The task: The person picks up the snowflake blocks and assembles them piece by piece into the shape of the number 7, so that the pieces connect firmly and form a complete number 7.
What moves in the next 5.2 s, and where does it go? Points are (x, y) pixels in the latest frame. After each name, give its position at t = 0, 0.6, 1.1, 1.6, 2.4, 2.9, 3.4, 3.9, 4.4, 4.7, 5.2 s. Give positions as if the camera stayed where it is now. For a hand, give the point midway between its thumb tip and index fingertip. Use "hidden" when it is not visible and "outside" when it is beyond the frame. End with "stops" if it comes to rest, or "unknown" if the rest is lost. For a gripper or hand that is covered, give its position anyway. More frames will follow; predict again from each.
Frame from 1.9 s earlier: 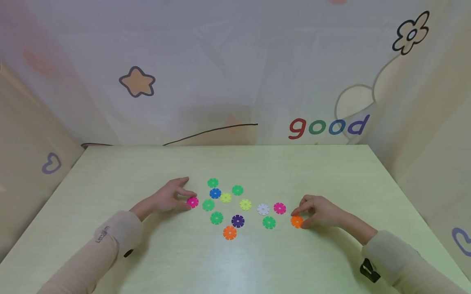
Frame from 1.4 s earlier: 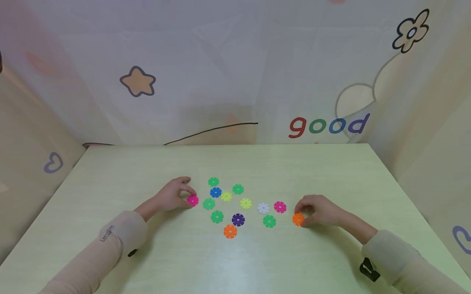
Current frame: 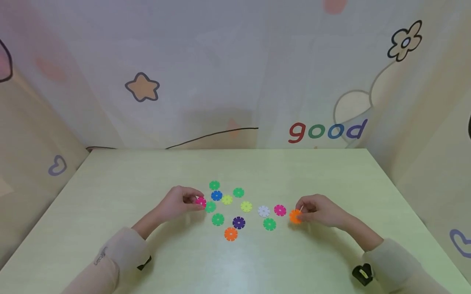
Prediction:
pink snowflake block: (200, 203) (204, 200) (209, 198) (214, 195) (224, 194) (229, 194) (230, 196) (232, 197) (232, 199) stops
orange snowflake block: (296, 216) (292, 207) (282, 199) (271, 195) (255, 196) (251, 196) (247, 197) (246, 198) stops
left hand: (209, 199) (211, 196) (215, 194) (219, 191) (228, 190) (232, 190) (234, 191) (235, 192) (235, 194) (237, 196) (237, 198)
right hand: (295, 211) (291, 203) (282, 197) (272, 193) (259, 194) (255, 194) (250, 196) (249, 197) (248, 199) stops

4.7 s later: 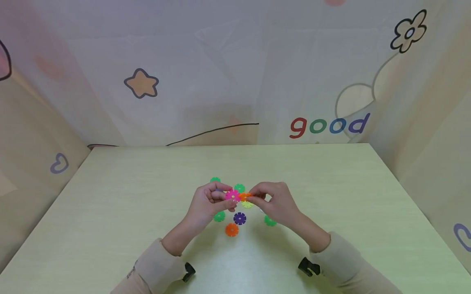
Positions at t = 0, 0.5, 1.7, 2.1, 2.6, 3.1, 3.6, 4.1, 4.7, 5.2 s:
right hand: (248, 196) (248, 197) (250, 198) (257, 199) (269, 202) (278, 200) (280, 202) stops

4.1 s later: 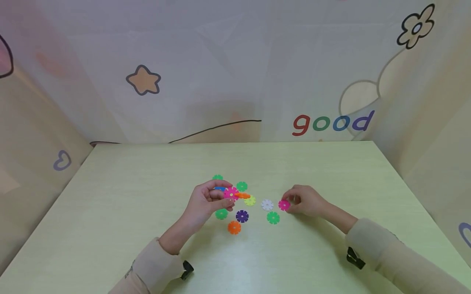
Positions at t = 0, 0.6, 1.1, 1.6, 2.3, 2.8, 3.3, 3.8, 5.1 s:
pink snowflake block: (285, 205) (286, 205) (284, 202) (282, 198) (276, 193) (270, 193) (265, 193) (260, 195) (256, 195)
right hand: (283, 201) (285, 202) (283, 201) (278, 194) (273, 190) (267, 190) (263, 190) (258, 189) (255, 190)

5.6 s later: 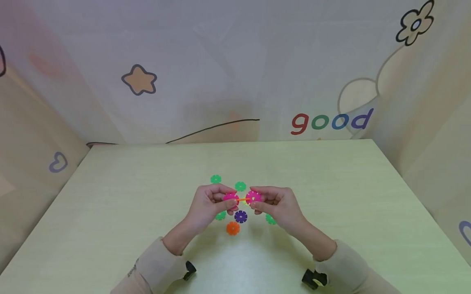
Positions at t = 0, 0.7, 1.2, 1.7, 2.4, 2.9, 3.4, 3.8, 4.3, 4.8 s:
pink snowflake block: (231, 199) (231, 202) (229, 203) (227, 204) (221, 205) stops
orange snowflake block: (242, 199) (242, 203) (241, 206) (238, 208) (232, 207) stops
pink snowflake block: (253, 198) (253, 201) (252, 203) (251, 210) (245, 208) (242, 207) (244, 205) stops
left hand: (240, 194) (240, 197) (244, 199) (244, 203) (240, 203) stops
right hand: (252, 194) (254, 197) (256, 202) (259, 200) (271, 195) (267, 196) (266, 201) (268, 201) (268, 196) (270, 195)

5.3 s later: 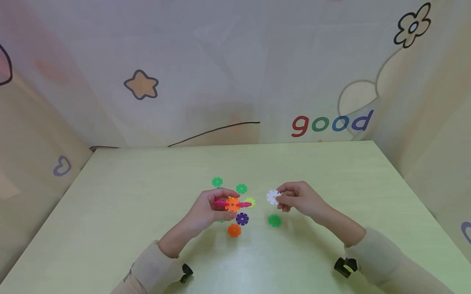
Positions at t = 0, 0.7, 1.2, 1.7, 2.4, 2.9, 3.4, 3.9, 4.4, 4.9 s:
white snowflake block: (273, 197) (268, 199) (261, 201) (260, 201) (258, 201) (254, 204) (253, 203) (254, 202) (252, 202) (249, 201)
right hand: (275, 194) (269, 195) (263, 197) (261, 197) (259, 196) (256, 199) (253, 198) (256, 197) (255, 199) (270, 205)

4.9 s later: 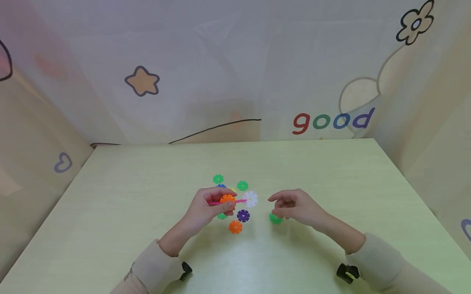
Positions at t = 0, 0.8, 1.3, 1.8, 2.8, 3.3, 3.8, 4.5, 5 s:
green snowflake block: (276, 218) (276, 218) (276, 218) (276, 215) (274, 202) (272, 199) (268, 199) (264, 200) (263, 200)
right hand: (271, 203) (273, 212) (276, 214) (276, 211) (271, 196) (270, 193) (266, 193) (263, 194) (260, 194)

